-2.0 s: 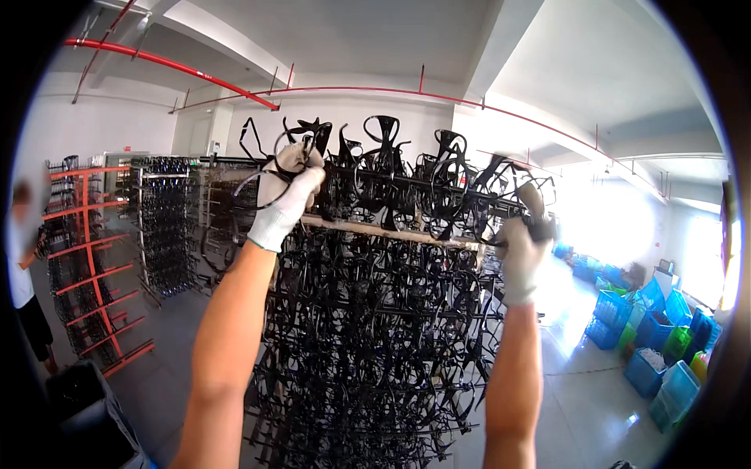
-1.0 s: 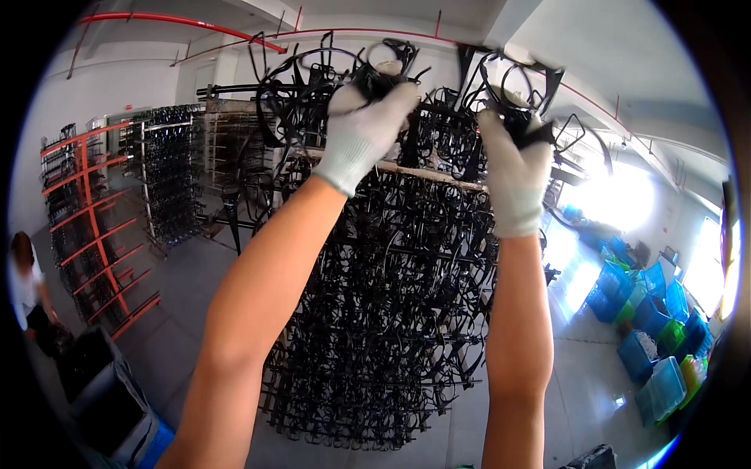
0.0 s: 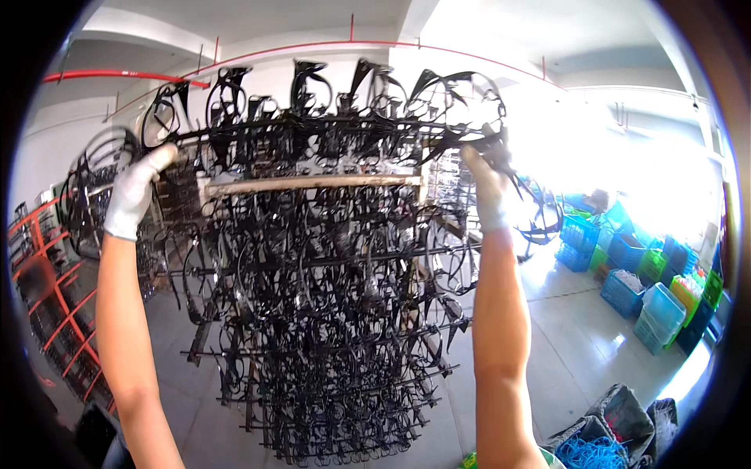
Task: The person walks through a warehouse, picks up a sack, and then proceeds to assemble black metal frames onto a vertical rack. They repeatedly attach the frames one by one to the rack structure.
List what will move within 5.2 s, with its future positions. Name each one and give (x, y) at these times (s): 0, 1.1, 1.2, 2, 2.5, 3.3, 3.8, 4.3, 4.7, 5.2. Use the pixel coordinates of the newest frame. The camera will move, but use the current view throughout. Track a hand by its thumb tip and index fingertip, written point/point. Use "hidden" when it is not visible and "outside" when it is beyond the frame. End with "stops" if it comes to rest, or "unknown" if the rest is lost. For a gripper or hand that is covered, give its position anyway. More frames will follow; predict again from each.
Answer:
bunch of black frames: (108, 182) (167, 175) (181, 163) (263, 179) (158, 295) (120, 292) (129, 316) (165, 314) (182, 315) (178, 328)
bunch of black frames: (516, 188) (500, 166) (501, 168) (457, 157) (441, 274) (517, 232) (497, 314) (482, 290) (480, 279) (405, 313)
left hand: (159, 149)/(171, 144) (222, 141)/(207, 118) (241, 136)/(224, 110) (332, 128)/(316, 95) (207, 257)/(212, 249) (169, 265)/(172, 251) (165, 290)/(172, 295) (230, 281)/(216, 259) (238, 279)/(230, 254) (227, 290)/(222, 276)
right hand: (465, 152)/(493, 123) (433, 129)/(450, 98) (435, 124)/(452, 95) (380, 118)/(407, 89) (304, 324)/(285, 290) (451, 226)/(461, 210) (436, 270)/(464, 229) (416, 270)/(445, 222) (413, 252)/(425, 220) (341, 293)/(362, 258)

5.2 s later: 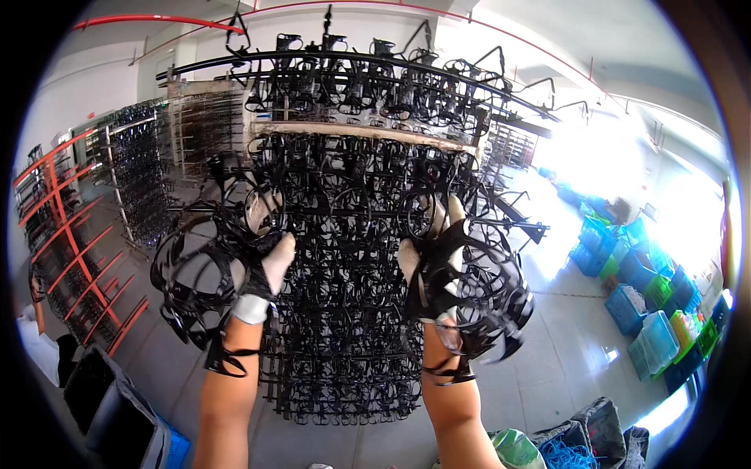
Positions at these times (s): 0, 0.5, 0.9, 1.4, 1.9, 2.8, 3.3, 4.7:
bunch of black frames: (214, 276) (310, 271) (271, 299) (440, 438) hidden hidden hidden hidden
bunch of black frames: (472, 284) (490, 270) (492, 326) outside outside hidden hidden hidden
bunch of black frames: hidden hidden hidden hidden hidden (226, 197) (207, 239) (345, 272)
bunch of black frames: hidden hidden hidden hidden hidden hidden (533, 267) (472, 227)
left hand: (278, 236)/(273, 221) (378, 233)/(367, 213) (356, 259)/(342, 228) (463, 451)/(462, 453) outside (240, 241)/(225, 187) (229, 247)/(217, 211) (405, 244)/(391, 212)
right hand: (410, 254)/(437, 221) (416, 233)/(450, 192) (431, 314)/(445, 294) (461, 465)/(451, 462) outside (507, 255)/(532, 226) (517, 267)/(546, 241) (438, 237)/(439, 221)

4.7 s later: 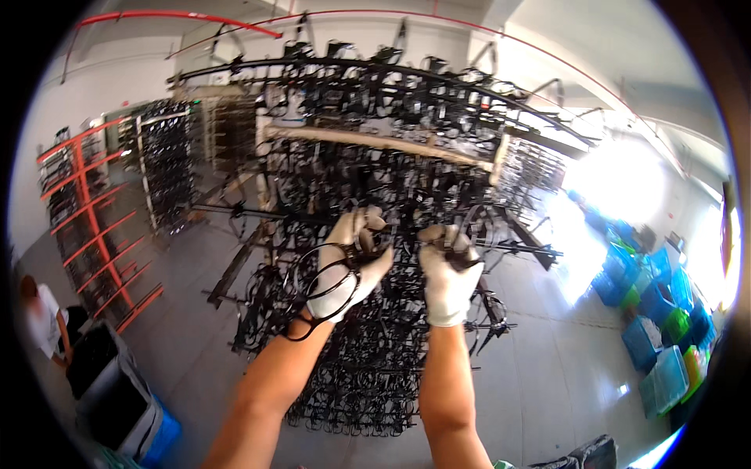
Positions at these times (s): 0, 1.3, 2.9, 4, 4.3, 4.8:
bunch of black frames: (326, 276) (204, 334) (295, 357) hidden hidden hidden
bunch of black frames: (464, 240) (518, 386) (437, 398) outside hidden hidden
left hand: (391, 253)/(379, 219) (247, 317)/(246, 305) (357, 350)/(351, 341) (221, 356)/(210, 349) (194, 314)/(204, 305) (241, 318)/(235, 288)
right hand: (426, 249)/(429, 232) (487, 348)/(513, 331) (390, 362)/(406, 345) outside (471, 399)/(478, 383) (460, 334)/(473, 319)

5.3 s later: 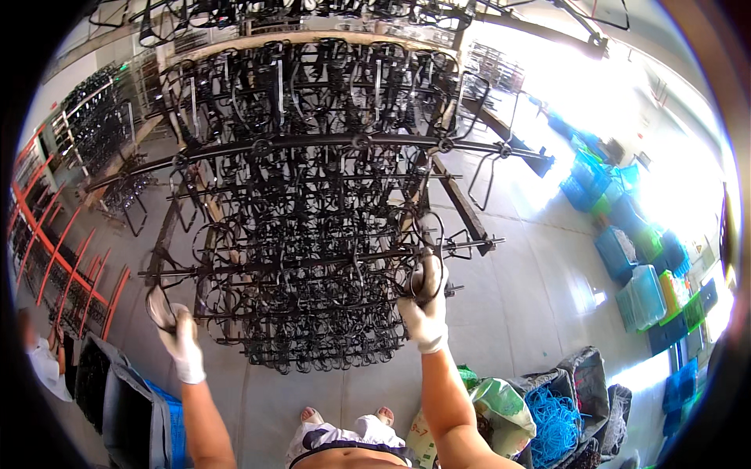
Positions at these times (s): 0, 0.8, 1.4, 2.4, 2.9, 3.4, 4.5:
bunch of black frames: (164, 307) (225, 353) (260, 380) (192, 360) (199, 353) (226, 376) (292, 436)
bunch of black frames: (420, 277) (377, 280) (397, 337) (467, 315) (427, 337) (376, 332) (375, 419)
left hand: (188, 315)/(160, 287) (254, 317)/(233, 288) (298, 343)/(286, 310) (221, 339)/(204, 318) (227, 339)/(210, 317) (258, 351)/(242, 331) (342, 427)/(338, 410)
right hand: (411, 297)/(429, 261) (338, 296)/(348, 266) (341, 362)/(343, 348) (428, 306)/(442, 287) (389, 318)/(402, 295) (341, 325)/(355, 293) (360, 451)/(356, 428)

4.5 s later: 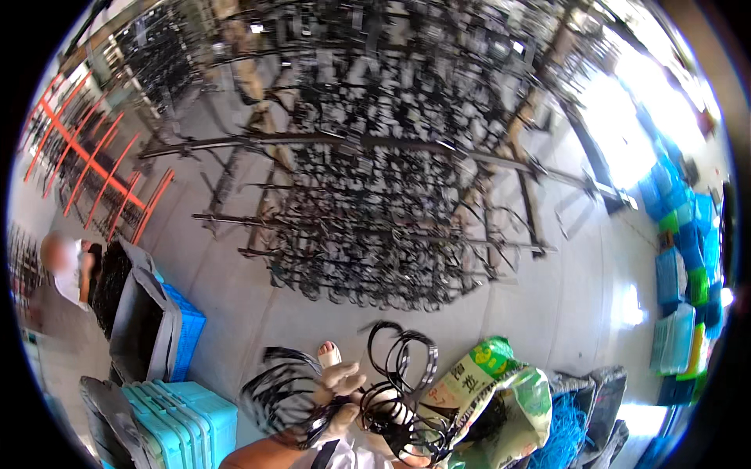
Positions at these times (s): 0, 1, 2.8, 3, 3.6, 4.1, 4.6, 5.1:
bunch of black frames: hidden (246, 243) (259, 267) (293, 245) (353, 251) (345, 272) (234, 329) (242, 253)
bunch of black frames: hidden (513, 259) (497, 260) (497, 255) (442, 288) (415, 315) (438, 344) (505, 295)
left hand: (357, 399)/(359, 373) (201, 238)/(224, 234) (276, 263)/(253, 229) (311, 264)/(302, 228) (370, 263)/(357, 232) (357, 294)/(351, 273) (294, 355)/(278, 330) (276, 265)/(270, 244)
right hand: (369, 430)/(375, 399) (488, 305)/(515, 280) (459, 266)/(495, 232) (467, 260)/(500, 229) (407, 265)/(466, 234) (384, 313)/(411, 298) (445, 397)/(449, 373) (474, 273)/(505, 256)

